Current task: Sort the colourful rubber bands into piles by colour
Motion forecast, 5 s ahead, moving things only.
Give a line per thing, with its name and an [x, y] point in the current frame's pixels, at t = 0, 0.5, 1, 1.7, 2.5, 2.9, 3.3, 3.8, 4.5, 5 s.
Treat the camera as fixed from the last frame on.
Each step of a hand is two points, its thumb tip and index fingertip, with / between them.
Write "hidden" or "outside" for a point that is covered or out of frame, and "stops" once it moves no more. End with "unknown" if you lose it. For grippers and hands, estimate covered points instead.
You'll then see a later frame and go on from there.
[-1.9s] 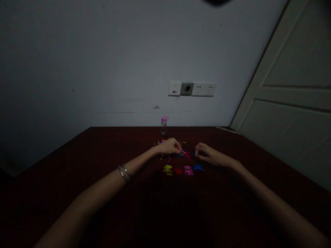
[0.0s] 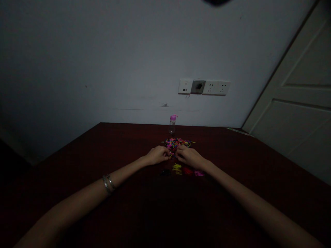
left hand: [169, 158]/[169, 158] [167, 155]/[168, 156] [164, 152]/[165, 153] [174, 165]/[177, 164] [168, 152]/[169, 153] [174, 163]/[175, 163] [169, 155]/[171, 155] [171, 155]/[171, 156] [169, 151]/[169, 152] [168, 152]/[169, 153]
right hand: [178, 157]/[177, 157] [196, 156]/[195, 157] [210, 164]/[205, 163] [180, 154]/[177, 153] [179, 154]/[179, 153] [178, 153]/[179, 154] [183, 162]/[182, 163] [184, 160]/[182, 160] [180, 157]/[181, 158] [181, 158]/[182, 160]

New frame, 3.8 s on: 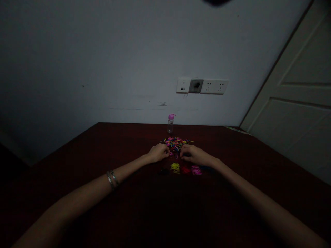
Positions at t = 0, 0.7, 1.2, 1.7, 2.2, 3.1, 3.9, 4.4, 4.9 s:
left hand: [169, 154]/[169, 155] [167, 150]/[168, 151] [167, 151]/[168, 152] [174, 156]/[176, 158] [190, 166]/[192, 166] [157, 145]/[158, 145] [158, 147]/[159, 148] [158, 144]/[159, 145] [160, 144]/[159, 145]
right hand: [182, 159]/[181, 159] [178, 156]/[180, 157] [179, 157]/[180, 159] [191, 157]/[191, 159] [201, 165]/[199, 165] [198, 156]/[197, 158] [182, 156]/[179, 156] [171, 152]/[168, 153] [170, 153]/[170, 155]

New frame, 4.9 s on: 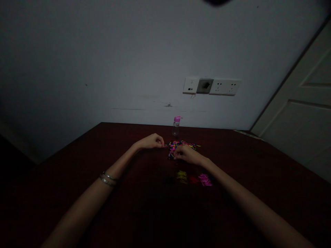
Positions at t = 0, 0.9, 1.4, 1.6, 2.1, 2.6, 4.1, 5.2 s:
bunch of blue rubber bands: [217, 177] [217, 177] [217, 177] [217, 177] [217, 177] [215, 176] [226, 175] [226, 175]
left hand: [164, 148]/[163, 148] [177, 156]/[176, 157] [197, 172]/[200, 172] [180, 155]/[182, 156] [176, 157]/[176, 157] [185, 155]/[186, 156] [170, 150]/[171, 152] [167, 149]/[169, 152]
right hand: [175, 157]/[175, 159] [188, 154]/[188, 154] [205, 168]/[202, 169] [207, 163]/[203, 163] [208, 170]/[203, 164] [219, 182]/[209, 175] [208, 163]/[203, 160] [207, 160]/[205, 160]

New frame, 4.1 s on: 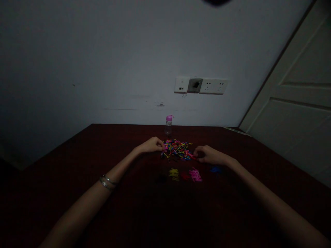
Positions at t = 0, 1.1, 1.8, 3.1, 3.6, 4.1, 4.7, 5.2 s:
left hand: [163, 149]/[164, 151] [161, 149]/[162, 151] [161, 156]/[163, 155] [153, 151]/[153, 152] [170, 159]/[171, 160] [181, 172]/[183, 171] [171, 173]/[176, 164] [171, 165]/[174, 162]
right hand: [200, 159]/[195, 157] [198, 157]/[196, 157] [187, 173]/[184, 171] [188, 170]/[185, 167] [187, 178]/[183, 176] [200, 180]/[189, 169] [198, 180]/[191, 174] [194, 178]/[188, 170]

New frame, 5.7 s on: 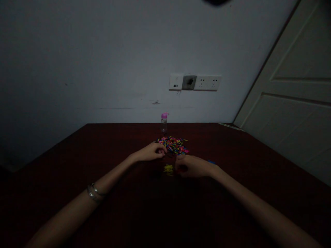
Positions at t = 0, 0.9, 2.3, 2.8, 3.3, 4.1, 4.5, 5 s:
left hand: [163, 156]/[167, 155] [158, 157]/[160, 158] [163, 157]/[163, 157] [179, 166]/[180, 168] [177, 156]/[176, 157] [176, 154]/[176, 156] [179, 157]/[179, 155] [182, 150]/[183, 150]
right hand: [183, 174]/[177, 173] [173, 158]/[172, 158] [192, 153]/[189, 153] [185, 155]/[183, 155] [184, 154]/[184, 155] [194, 155]/[192, 156] [208, 160]/[206, 160] [213, 158]/[210, 158]

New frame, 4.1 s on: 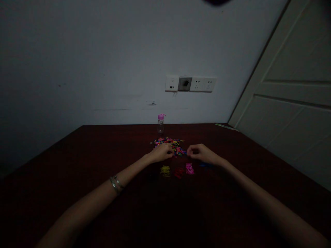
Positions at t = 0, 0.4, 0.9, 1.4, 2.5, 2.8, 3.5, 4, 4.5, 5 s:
left hand: [172, 155]/[173, 157] [176, 158]/[176, 156] [178, 151]/[179, 151] [201, 165]/[205, 161] [143, 151]/[144, 152] [143, 152]/[144, 153] [146, 152]/[148, 154] [178, 152]/[180, 150] [177, 152]/[178, 154] [174, 153]/[175, 154]
right hand: [190, 155]/[188, 157] [204, 160]/[202, 160] [209, 158]/[206, 159] [208, 152]/[204, 151] [184, 156]/[184, 156] [183, 154]/[183, 155] [189, 155]/[189, 156] [186, 156]/[185, 157] [192, 157]/[190, 157] [211, 161]/[208, 161]

